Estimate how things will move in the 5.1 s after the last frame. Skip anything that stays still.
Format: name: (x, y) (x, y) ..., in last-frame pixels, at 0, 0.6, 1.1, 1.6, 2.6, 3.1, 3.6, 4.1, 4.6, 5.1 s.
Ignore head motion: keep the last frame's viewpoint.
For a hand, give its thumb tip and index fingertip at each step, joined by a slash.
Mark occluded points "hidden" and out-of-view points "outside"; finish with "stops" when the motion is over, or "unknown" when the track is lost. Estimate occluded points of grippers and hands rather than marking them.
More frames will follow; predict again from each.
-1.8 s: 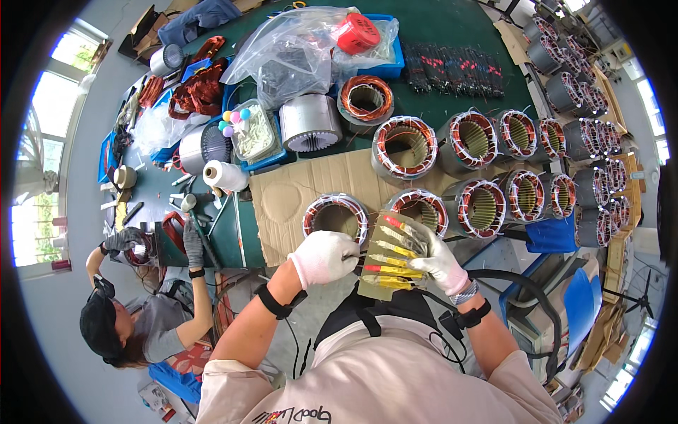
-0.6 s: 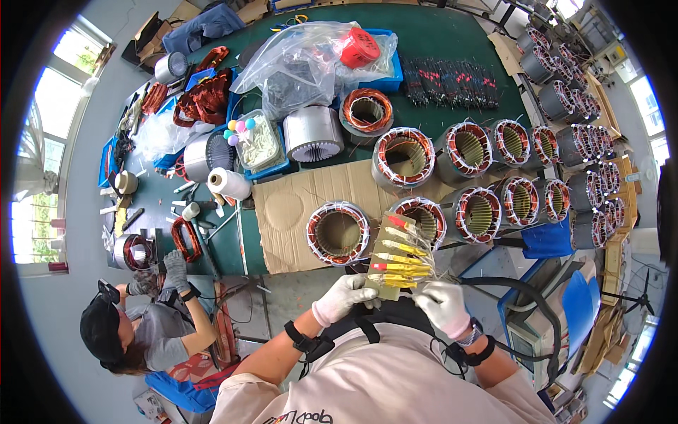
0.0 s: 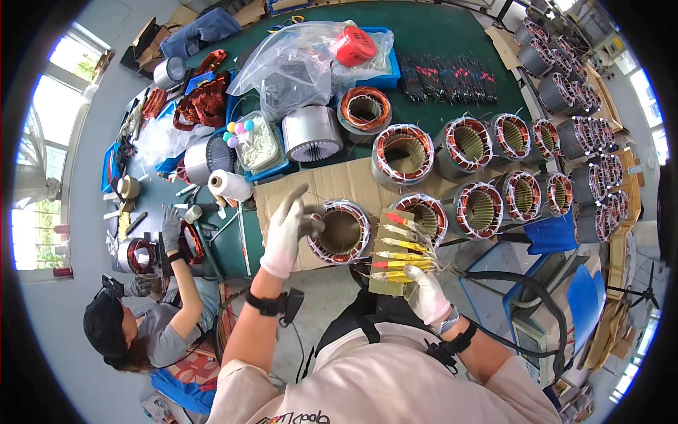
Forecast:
left hand: (304, 210)/(314, 203) (358, 250)/(355, 242) (364, 250)/(358, 245) (303, 236)/(306, 226) (322, 289)/(319, 279) (327, 305)/(329, 299) (351, 326)/(351, 318) (337, 342)/(337, 337) (331, 351)/(327, 346) (308, 298)/(302, 292)
right hand: (407, 268)/(399, 250) (406, 263)/(394, 251) (405, 259)/(392, 247) (416, 272)/(396, 272) (485, 338)/(479, 337) (509, 340)/(513, 341) (502, 349)/(503, 347) (451, 367)/(446, 369) (470, 349)/(469, 348) (455, 349)/(454, 347)

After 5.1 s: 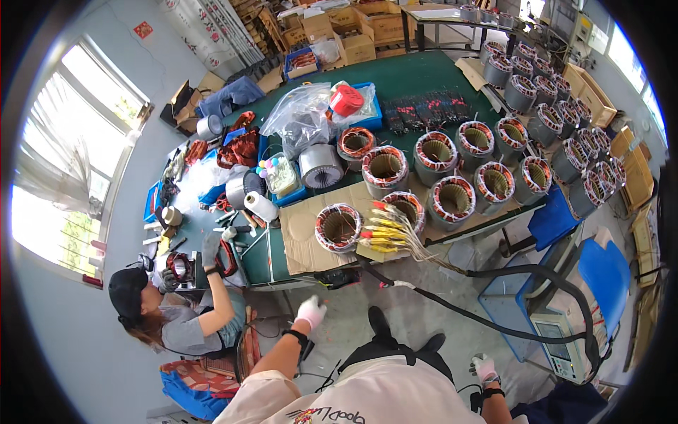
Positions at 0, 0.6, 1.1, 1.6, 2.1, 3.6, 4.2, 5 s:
left hand: (323, 307)/(318, 303) (318, 276)/(314, 269) (317, 275)/(317, 271) (319, 273)/(319, 270) stops
right hand: (474, 357)/(473, 356) (461, 359)/(462, 357) (462, 347)/(462, 346) (466, 351)/(467, 349) (463, 351)/(465, 349) stops

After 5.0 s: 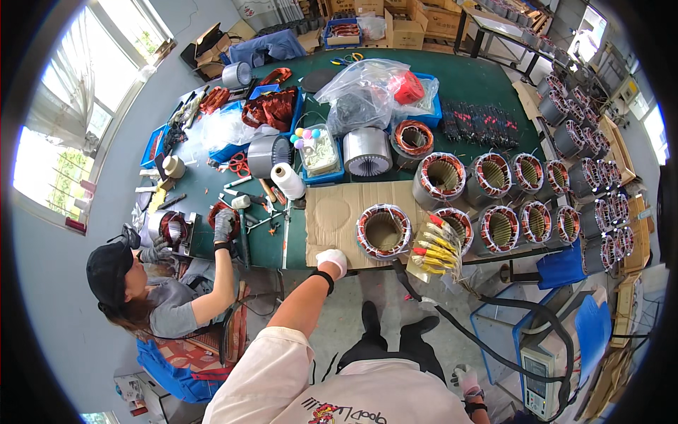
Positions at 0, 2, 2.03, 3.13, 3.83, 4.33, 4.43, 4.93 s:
left hand: (339, 267)/(338, 264) (409, 268)/(412, 263) (410, 269)/(412, 265) (448, 275)/(450, 269) (439, 281)/(441, 276) (387, 262)/(387, 256) (344, 250)/(342, 245) (340, 277)/(338, 271)
right hand: (456, 370)/(455, 367) (431, 392)/(429, 392) (431, 392)/(429, 392) (426, 399)/(425, 398) (428, 399)/(426, 398) (422, 398)/(419, 399) (420, 400)/(419, 400) (447, 373)/(447, 372)

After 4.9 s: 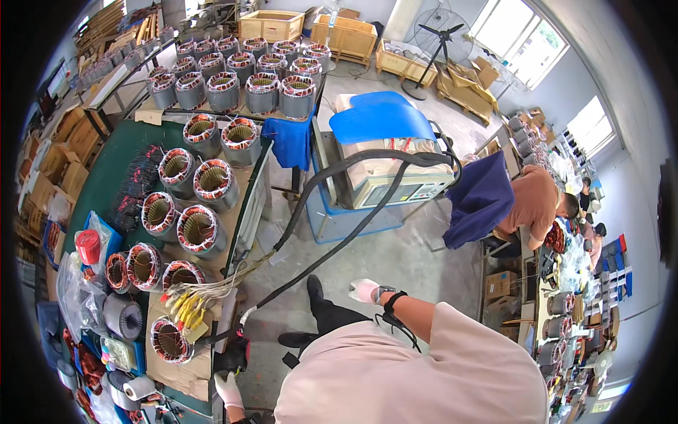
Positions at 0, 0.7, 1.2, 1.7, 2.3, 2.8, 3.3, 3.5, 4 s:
test board with red and yellow clips: (188, 308) (190, 306) (191, 325) (208, 324) (264, 292) (335, 218) (429, 58) (452, 61) (457, 112)
black test probe on cable: (215, 339) hidden hidden hidden (224, 332) (261, 194) hidden hidden hidden
left hand: (229, 375)/(224, 374) (206, 319)/(200, 312) (207, 345)/(205, 329) (217, 330)/(213, 323) (228, 325)/(225, 320) (292, 179)/(286, 179) (382, 166)/(383, 162) (381, 182)/(386, 173) (362, 118)/(366, 100)
right hand: (351, 294)/(353, 291) (313, 288)/(312, 283) (189, 304)/(189, 310) (221, 324)/(218, 315) (284, 300)/(277, 287) (356, 233)/(316, 222) (436, 75)/(425, 65) (450, 76)/(446, 68) (452, 124)/(452, 121)

